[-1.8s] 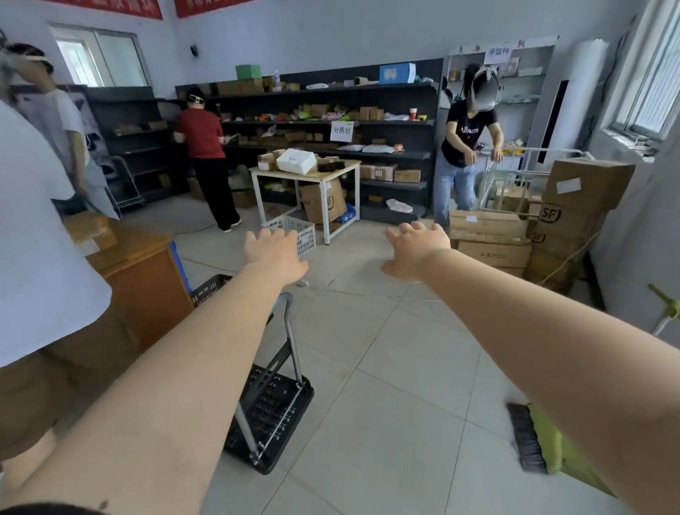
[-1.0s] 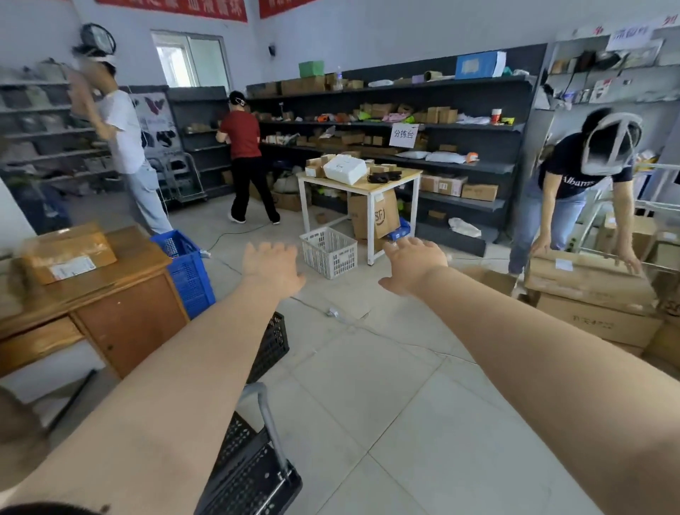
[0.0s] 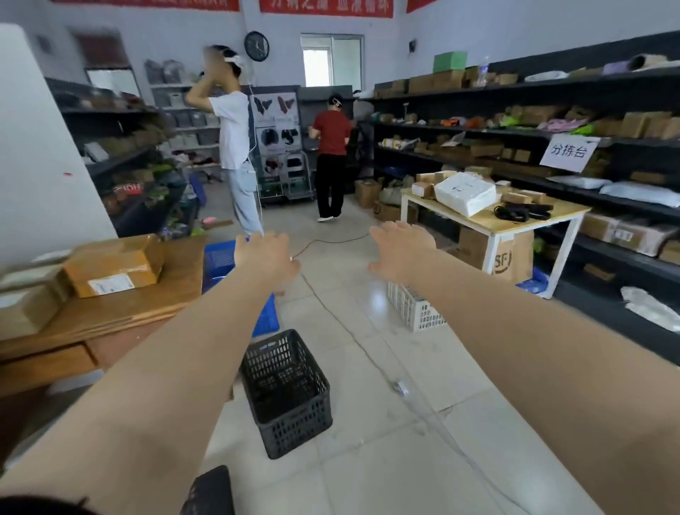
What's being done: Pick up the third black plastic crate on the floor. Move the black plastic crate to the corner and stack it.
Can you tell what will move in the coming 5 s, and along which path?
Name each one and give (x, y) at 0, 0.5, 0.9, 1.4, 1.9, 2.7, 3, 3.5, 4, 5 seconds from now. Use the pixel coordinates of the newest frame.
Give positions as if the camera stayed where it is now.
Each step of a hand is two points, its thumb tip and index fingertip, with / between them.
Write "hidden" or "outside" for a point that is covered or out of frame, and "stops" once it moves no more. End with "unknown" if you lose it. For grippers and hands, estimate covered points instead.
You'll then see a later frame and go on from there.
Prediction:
black plastic crate: (285, 393) (285, 393) (285, 393) (285, 393) (285, 393) (285, 393) (279, 393) (279, 399) (277, 398) (328, 353)
left hand: (292, 257)/(281, 249) (307, 217)/(290, 207) (285, 217)/(269, 211) (251, 227)/(238, 226) (254, 270)/(238, 275) (279, 367)/(274, 383) (281, 393)/(287, 404) (284, 412)/(284, 415) (282, 422)/(285, 413) (372, 329)/(368, 322)
right hand: (366, 261)/(373, 230) (360, 213)/(354, 195) (324, 215)/(316, 201) (282, 221)/(271, 209) (272, 252)/(258, 249) (271, 319)/(259, 320) (265, 336)/(254, 337) (250, 344)/(261, 348) (250, 342)/(264, 352) (258, 299)/(278, 302)

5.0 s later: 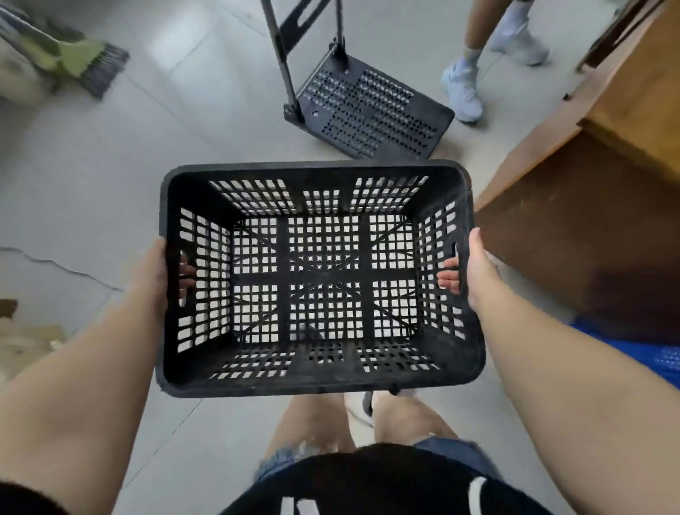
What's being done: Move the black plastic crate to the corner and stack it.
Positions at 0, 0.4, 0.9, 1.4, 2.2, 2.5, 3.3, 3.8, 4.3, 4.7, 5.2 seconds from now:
black plastic crate: (322, 278) (206, 235) (80, 162) (5, 62) outside outside outside outside outside outside outside
left hand: (169, 236)/(188, 258) outside outside outside outside outside outside outside outside outside outside
right hand: (475, 222)/(443, 264) (344, 95)/(336, 160) outside/(192, 40) outside outside outside outside outside outside outside outside

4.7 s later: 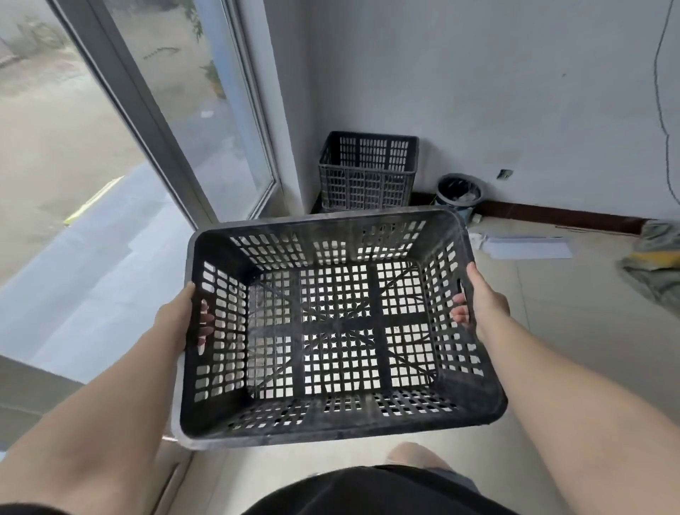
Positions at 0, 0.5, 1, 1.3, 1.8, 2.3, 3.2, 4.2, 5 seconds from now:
black plastic crate: (335, 327) (376, 173) (368, 111) (353, 77) (368, 57) (380, 46) (375, 69) (375, 70) outside
left hand: (195, 283)/(207, 309) (260, 187)/(267, 206) (282, 144)/(288, 157) (287, 114)/(291, 125) (305, 90)/(309, 100) (322, 79)/(325, 87) (327, 90)/(330, 99) (328, 90)/(331, 96) (377, 23)/(374, 13)
right hand: (468, 261)/(455, 300) (464, 178)/(453, 209) (447, 133)/(438, 161) (433, 110)/(424, 138) (433, 92)/(425, 115) (440, 79)/(431, 99) (431, 90)/(424, 105) (432, 93)/(425, 107) (432, 23)/(443, 17)

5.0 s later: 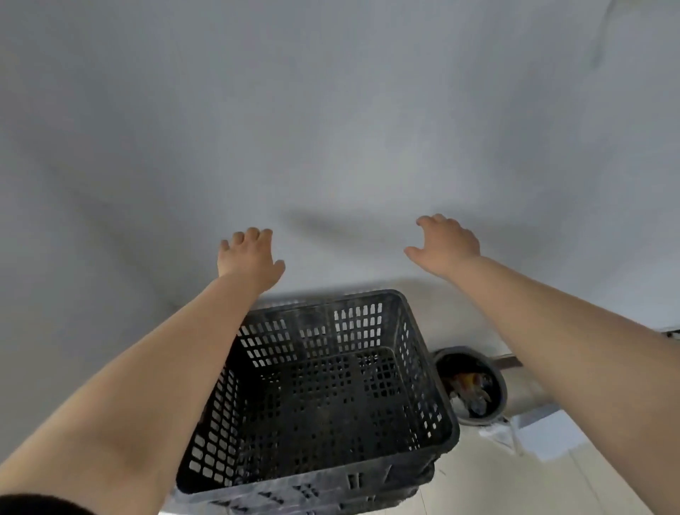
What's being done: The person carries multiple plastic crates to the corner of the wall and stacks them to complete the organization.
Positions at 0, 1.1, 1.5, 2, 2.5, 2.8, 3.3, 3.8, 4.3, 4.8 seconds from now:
left hand: (278, 257)/(264, 229) (597, 149)/(619, 87) outside unknown
right hand: (406, 245)/(419, 219) outside unknown

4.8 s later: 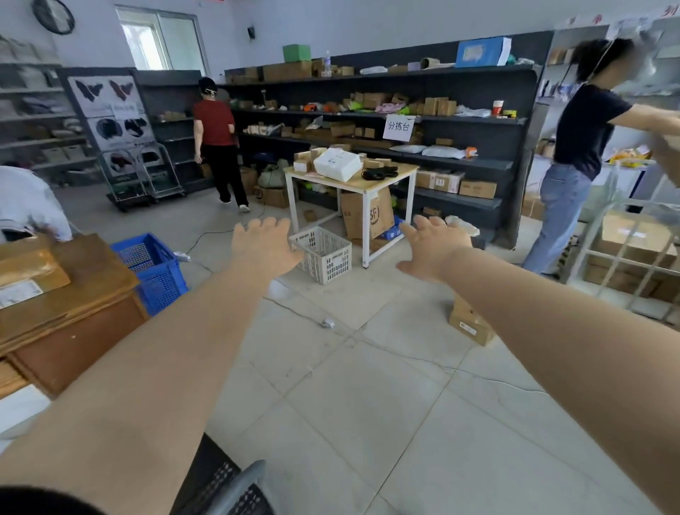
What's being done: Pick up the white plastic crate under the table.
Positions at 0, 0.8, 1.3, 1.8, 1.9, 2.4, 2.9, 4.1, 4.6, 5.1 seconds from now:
white plastic crate: (321, 255) (321, 255) (321, 255) (321, 255) (321, 255) (321, 255) (321, 255) (317, 253) (311, 249) (312, 217)
left hand: (301, 247)/(285, 222) (308, 178)/(297, 165) (289, 165)/(279, 155) (270, 157)/(263, 149) (269, 157)/(262, 149) (257, 152)/(254, 145) (271, 165)/(270, 161) (303, 232)/(300, 236) (302, 228)/(299, 232) (302, 195)/(298, 199)
right hand: (396, 262)/(402, 223) (358, 184)/(356, 165) (327, 170)/(326, 155) (303, 163)/(304, 153) (301, 164)/(301, 153) (292, 160)/(296, 152) (302, 177)/(307, 171) (335, 251)/(338, 259) (340, 248)/(332, 250) (338, 213)/(331, 214)

